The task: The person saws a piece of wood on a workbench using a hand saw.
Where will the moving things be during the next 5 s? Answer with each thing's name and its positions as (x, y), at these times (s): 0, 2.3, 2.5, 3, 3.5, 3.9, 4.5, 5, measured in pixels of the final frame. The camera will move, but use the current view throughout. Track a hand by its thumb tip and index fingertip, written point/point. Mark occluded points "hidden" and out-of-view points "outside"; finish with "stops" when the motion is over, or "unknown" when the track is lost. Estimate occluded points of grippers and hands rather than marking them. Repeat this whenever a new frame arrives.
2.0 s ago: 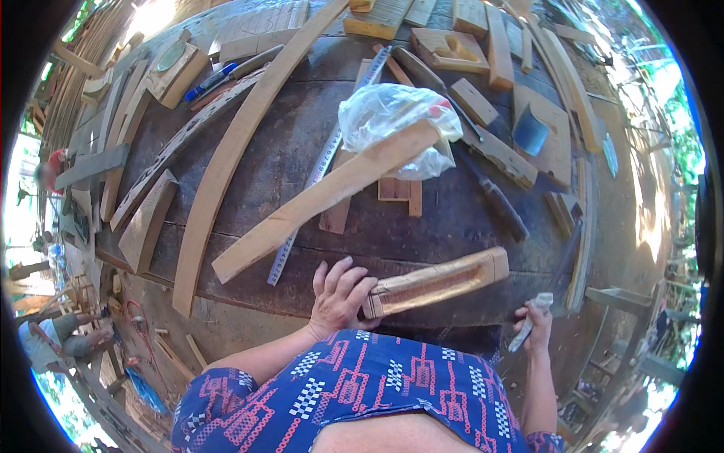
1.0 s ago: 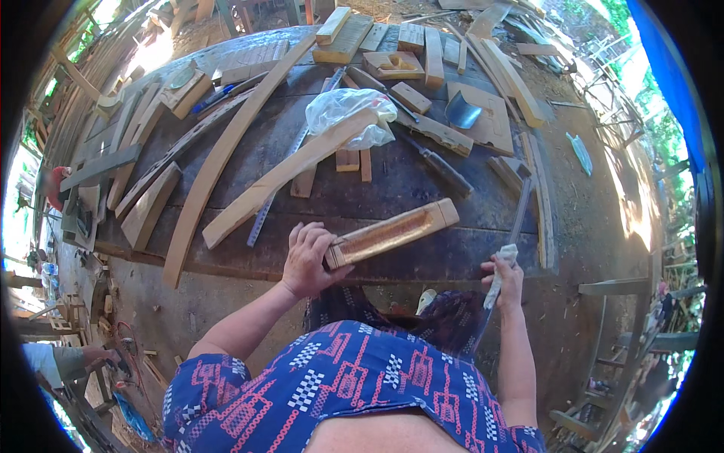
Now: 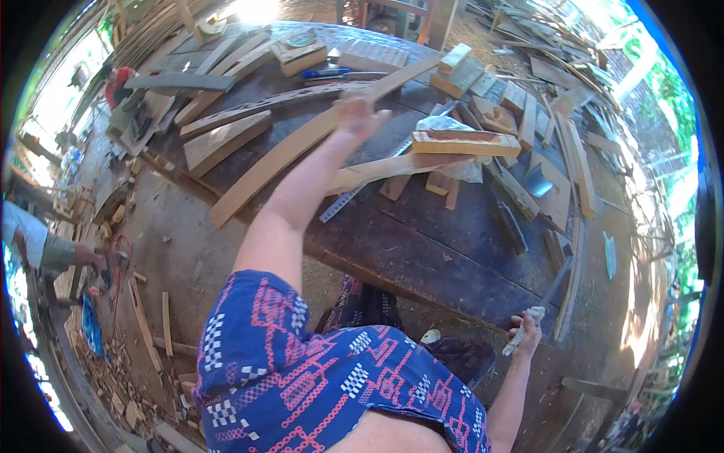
hand saw with cloth-wrapped handle: (541, 308) (543, 308) (546, 305) (536, 294) (541, 290) (560, 356) (522, 386) (521, 400)
long worm-eaten wooden plank: (269, 104) (348, 14) (443, 17) (495, 239) (471, 244) (473, 250) (497, 260) (486, 254)
left hand: (389, 115)/(371, 93) (353, 48)/(358, 31) (425, 37)/(439, 5) (490, 245)/(507, 227) (479, 257)/(492, 241) (483, 264)/(498, 250) (513, 275)/(524, 262) (518, 278)/(525, 266)
right hand: (528, 312)/(527, 314) (531, 318)/(527, 319) (534, 311)/(531, 312) (525, 296)/(523, 296) (529, 292)/(526, 291) (549, 353)/(547, 351) (510, 382)/(507, 384) (507, 403)/(509, 402)

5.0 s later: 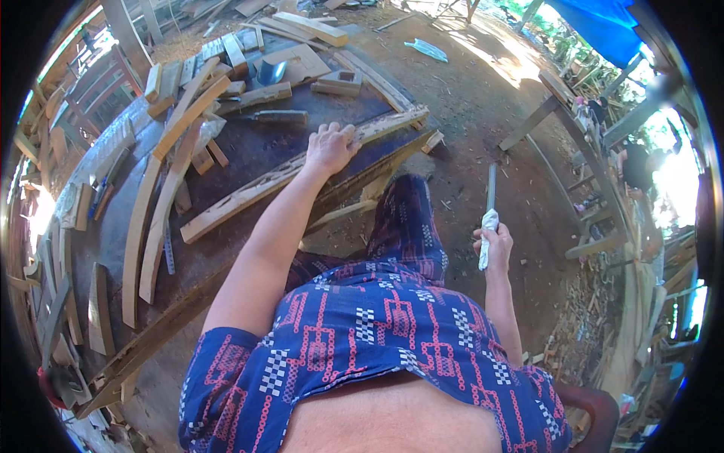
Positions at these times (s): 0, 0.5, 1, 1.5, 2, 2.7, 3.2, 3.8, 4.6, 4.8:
hand saw with cloth-wrapped handle: (491, 212) (512, 204) (507, 196) (496, 182) (485, 174) (483, 166) (470, 163) (473, 167) (457, 141) (454, 140)
long worm-eaten wooden plank: (303, 168) (302, 164) (300, 163) (299, 162) (302, 161) (307, 156) (281, 168) (293, 158) (336, 152) (337, 151)
left hand: (356, 146)/(351, 130) (364, 141)/(358, 125) (353, 145)/(348, 127) (340, 149)/(336, 129) (328, 158)/(324, 134) (391, 130)/(392, 110) (400, 135)/(396, 127) (408, 138)/(405, 128) (428, 115)/(413, 109) (427, 114)/(415, 110)
right hand: (483, 227)/(484, 224) (506, 219)/(506, 215) (499, 210)/(499, 204) (489, 199)/(489, 190) (483, 195)/(482, 182) (481, 188)/(477, 179) (468, 187)/(467, 174) (477, 187)/(474, 178) (463, 160)/(469, 158) (459, 159)/(465, 157)

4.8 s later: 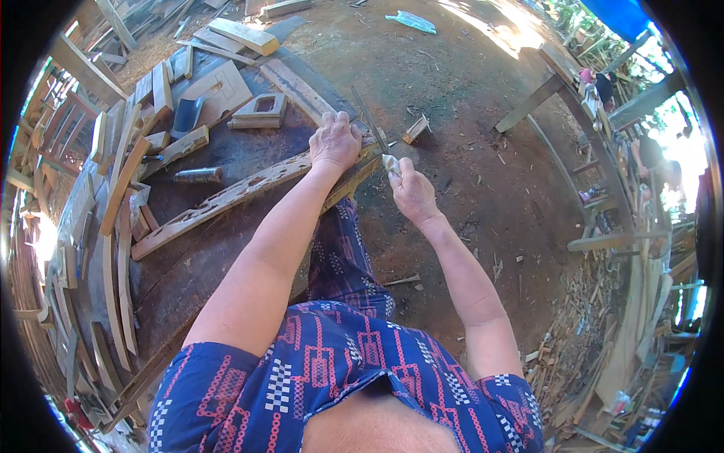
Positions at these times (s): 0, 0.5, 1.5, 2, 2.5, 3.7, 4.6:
hand saw with cloth-wrapped handle: (386, 153) (384, 153) (385, 148) (390, 159) (391, 166) (380, 139) (402, 189)
right hand: (392, 174)/(401, 170) (392, 175)/(400, 172) (394, 175)/(400, 173) (399, 183)/(404, 179) (401, 188)/(407, 185) (391, 164)/(396, 162) (410, 209)/(414, 205)

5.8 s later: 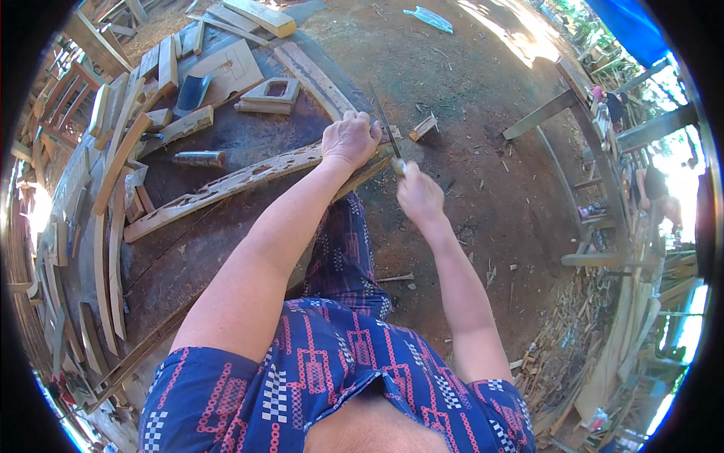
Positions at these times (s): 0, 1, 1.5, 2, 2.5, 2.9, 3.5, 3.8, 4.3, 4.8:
hand saw with cloth-wrapped handle: (396, 153) (410, 201) (407, 207) (404, 200) (401, 185) (389, 145) (392, 150) (408, 199) (408, 210) (406, 203)
right hand: (402, 179)/(408, 178) (412, 222)/(419, 219) (410, 226)/(417, 222) (408, 224)/(415, 222) (407, 212)/(412, 209) (395, 166)/(400, 165) (397, 176)/(402, 175) (410, 218)/(416, 215) (411, 228)/(417, 226) (409, 221)/(415, 218)

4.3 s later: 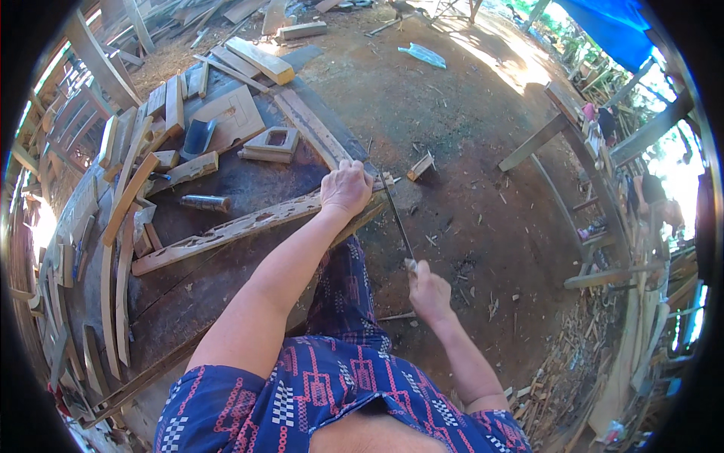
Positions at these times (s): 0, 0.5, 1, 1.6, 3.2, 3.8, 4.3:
hand saw with cloth-wrapped handle: (408, 251) (406, 245) (398, 221) (403, 238) (397, 216) (402, 227) (393, 199)
right hand: (412, 269)/(418, 267) (409, 262)/(416, 259) (404, 246)/(409, 242) (406, 260)/(413, 257) (404, 241)/(410, 238) (406, 252)/(413, 248) (402, 228)/(407, 225)

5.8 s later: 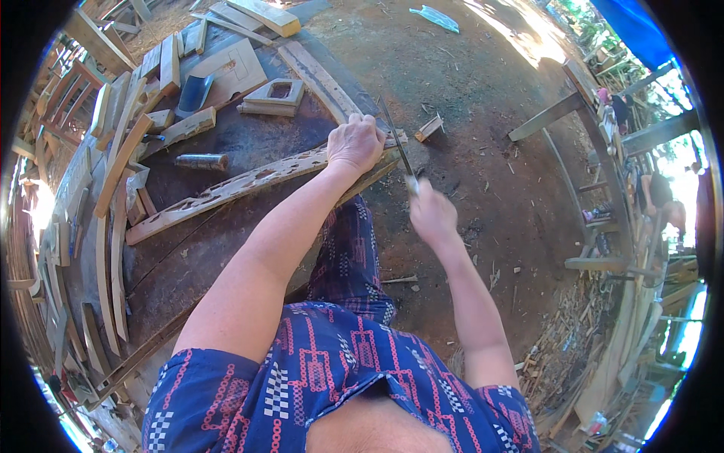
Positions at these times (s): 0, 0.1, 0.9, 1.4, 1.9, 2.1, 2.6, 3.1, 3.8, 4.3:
hand saw with cloth-wrapped handle: (408, 170) (400, 148) (411, 198) (405, 179) (395, 150) (420, 203) (424, 207) (409, 192) (412, 206) (420, 209)
right hand: (413, 196)/(419, 192) (405, 173)/(411, 170) (411, 221)/(418, 219) (408, 203)/(415, 203) (402, 173)/(407, 170) (416, 221)/(420, 212) (421, 220)/(423, 210) (410, 214)/(417, 211) (413, 220)/(419, 218) (416, 224)/(418, 216)

